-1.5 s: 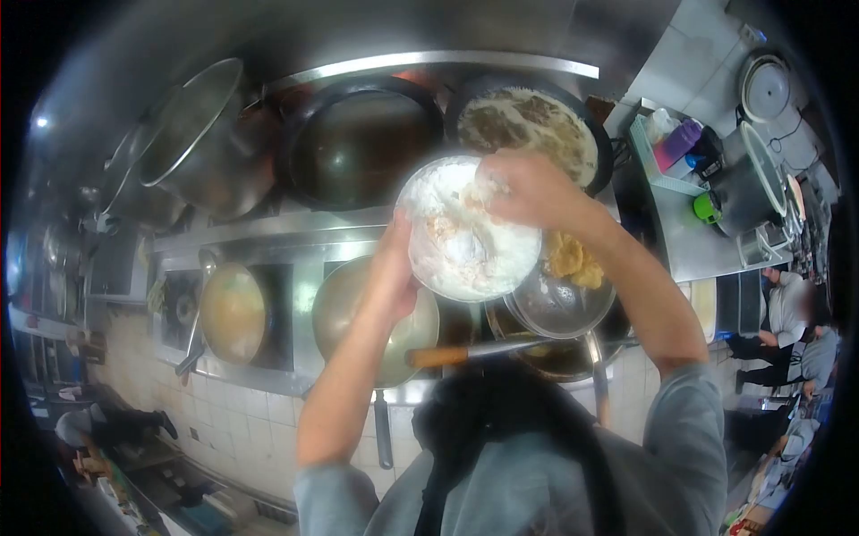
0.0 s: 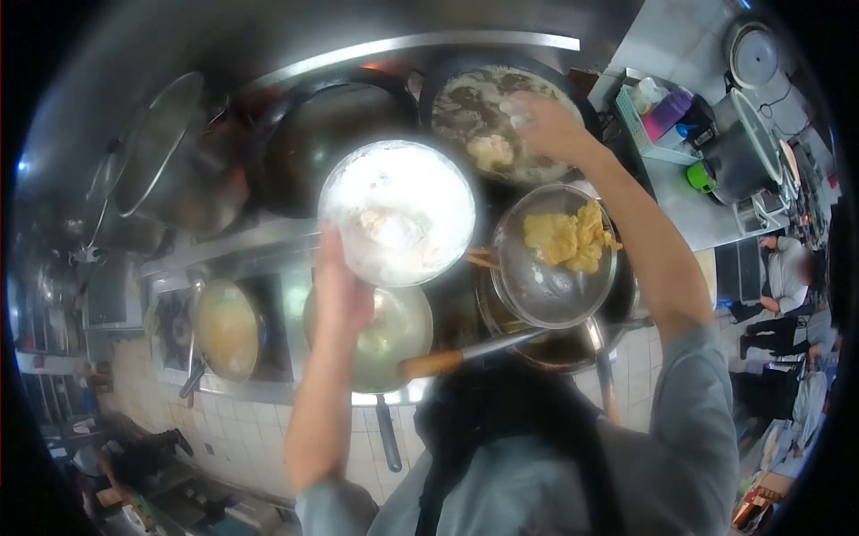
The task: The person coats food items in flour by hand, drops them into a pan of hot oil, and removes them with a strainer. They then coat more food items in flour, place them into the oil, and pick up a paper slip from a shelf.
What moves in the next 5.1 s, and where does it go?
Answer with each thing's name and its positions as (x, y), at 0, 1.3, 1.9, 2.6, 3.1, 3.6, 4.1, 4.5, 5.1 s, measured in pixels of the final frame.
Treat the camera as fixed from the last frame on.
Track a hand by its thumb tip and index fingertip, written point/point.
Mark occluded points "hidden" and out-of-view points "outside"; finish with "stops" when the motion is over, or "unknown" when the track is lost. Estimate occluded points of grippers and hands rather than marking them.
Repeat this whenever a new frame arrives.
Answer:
metal bowl of flour: (397, 213) (414, 218) (420, 227) (422, 230) (433, 235) (417, 232) (396, 245) (428, 245) (427, 240)
flour-coated food piece: (374, 222) (411, 215) (410, 227) (420, 209) (422, 209) (421, 238) (408, 227) (405, 249) (435, 217)
left hand: (326, 222)/(356, 208) (337, 223)/(372, 211) (339, 228)/(372, 213) (339, 231)/(375, 216) (348, 228)/(384, 215) (339, 235)/(367, 217) (325, 245)/(344, 224) (349, 240)/(368, 222) (348, 236)/(378, 226)
right hand: (517, 123)/(505, 102) (435, 227)/(401, 200) (425, 223)/(395, 193) (441, 219)/(401, 177) (445, 229)/(415, 189) (443, 259)/(409, 225) (429, 237)/(402, 206) (414, 261)/(368, 235) (436, 192)/(409, 163)

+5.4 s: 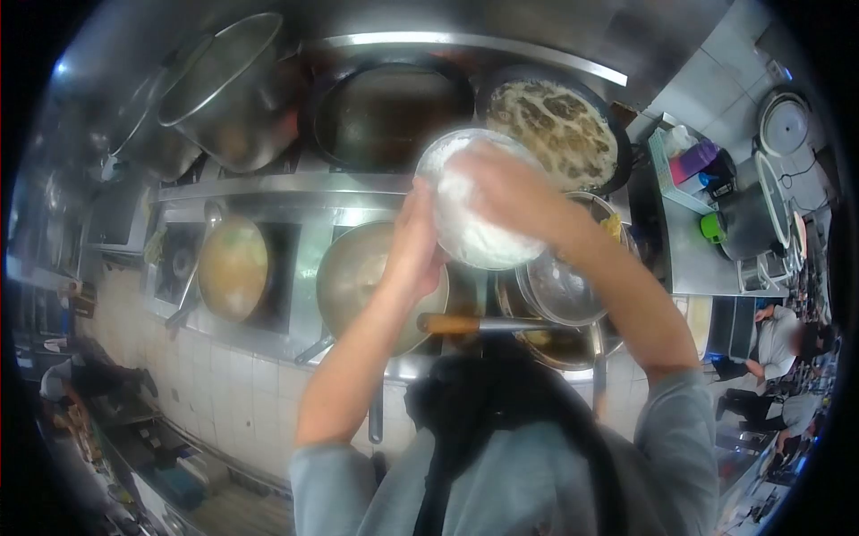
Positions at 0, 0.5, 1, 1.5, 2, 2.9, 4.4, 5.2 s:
metal bowl of flour: (481, 200) (483, 208) (476, 199) (462, 188) (493, 211) (471, 197) (489, 214) (484, 206)
flour-coated food piece: (485, 185) (478, 188) (509, 161) (470, 203) (486, 155) (492, 189) hidden (504, 159)
left hand: (422, 175)/(441, 179) (418, 182)/(436, 185) (413, 178)/(430, 178) (405, 172)/(426, 170) (430, 185)/(443, 187) (405, 173)/(428, 176) (429, 181)/(442, 187) (414, 179)/(434, 184)
right hand: (475, 187)/(457, 166) (498, 200)/(477, 169) (521, 169)/(506, 145) (491, 214)/(465, 190) (499, 169)/(478, 136) (510, 198)/(489, 175) (503, 226)/(475, 211) (516, 157)/(499, 130)

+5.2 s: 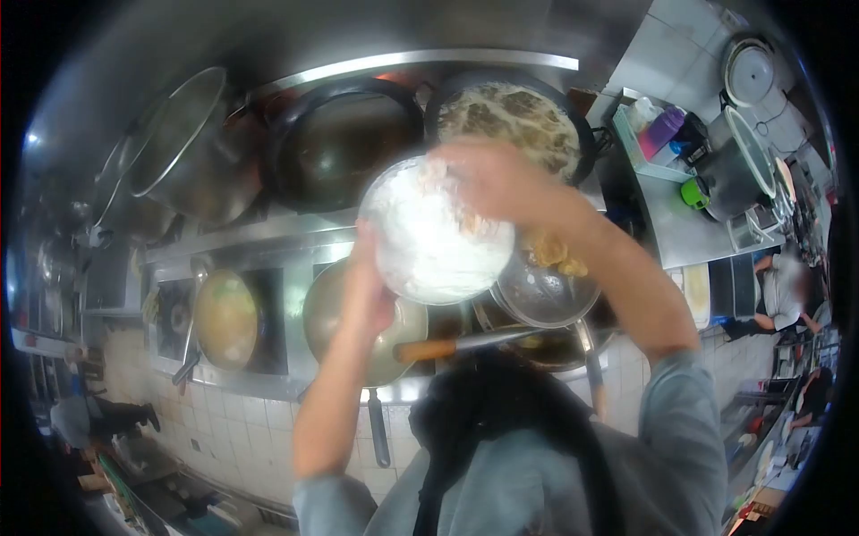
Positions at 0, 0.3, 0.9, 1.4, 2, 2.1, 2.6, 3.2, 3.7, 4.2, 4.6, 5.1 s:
metal bowl of flour: (438, 230) (345, 261) (281, 311) (263, 387) (299, 519) (294, 526) outside outside outside outside outside outside
flour-coated food piece: (446, 182) (504, 133) (540, 164) (481, 144) hidden hidden hidden hidden hidden hidden hidden hidden
left hand: (361, 220)/(388, 217) (270, 272)/(299, 264) (220, 335)/(245, 313) (216, 432)/(232, 397) outside outside outside outside outside outside outside unknown
right hand: (452, 180)/(432, 156) (515, 121)/(506, 101) (553, 156)/(545, 144) (519, 127)/(516, 100) (422, 242)/(384, 234) (388, 317)/(354, 311) (235, 493)/(232, 485) (201, 504)/(202, 501) (185, 502)/(188, 502) (184, 524)/(187, 522) (182, 517)/(186, 516) (183, 503)/(183, 505)

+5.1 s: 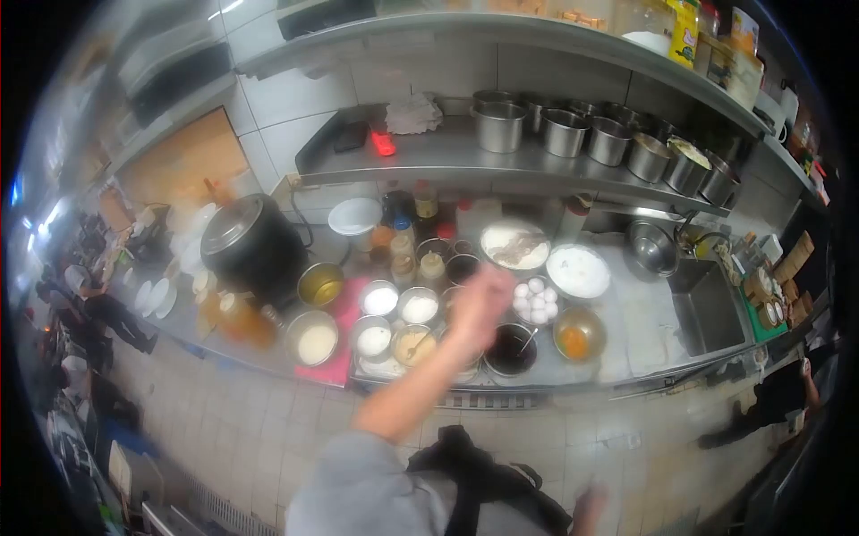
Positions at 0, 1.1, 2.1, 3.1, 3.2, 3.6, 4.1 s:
white paper order slip: hidden (314, 71) (275, 77) (367, 148) (368, 151) (365, 151) (327, 136)
left hand: (502, 273)/(503, 270) (367, 63)/(370, 59) (286, 73)/(285, 73) (366, 154)/(365, 131) (365, 154)/(366, 139) (360, 175)/(365, 153) (320, 146)/(320, 141)
right hand: (586, 487)/(594, 477) (545, 431)/(544, 430) (543, 439)/(548, 428) (533, 428)/(535, 427) (529, 441)/(538, 433) (519, 435)/(523, 429) (521, 419)/(520, 423)

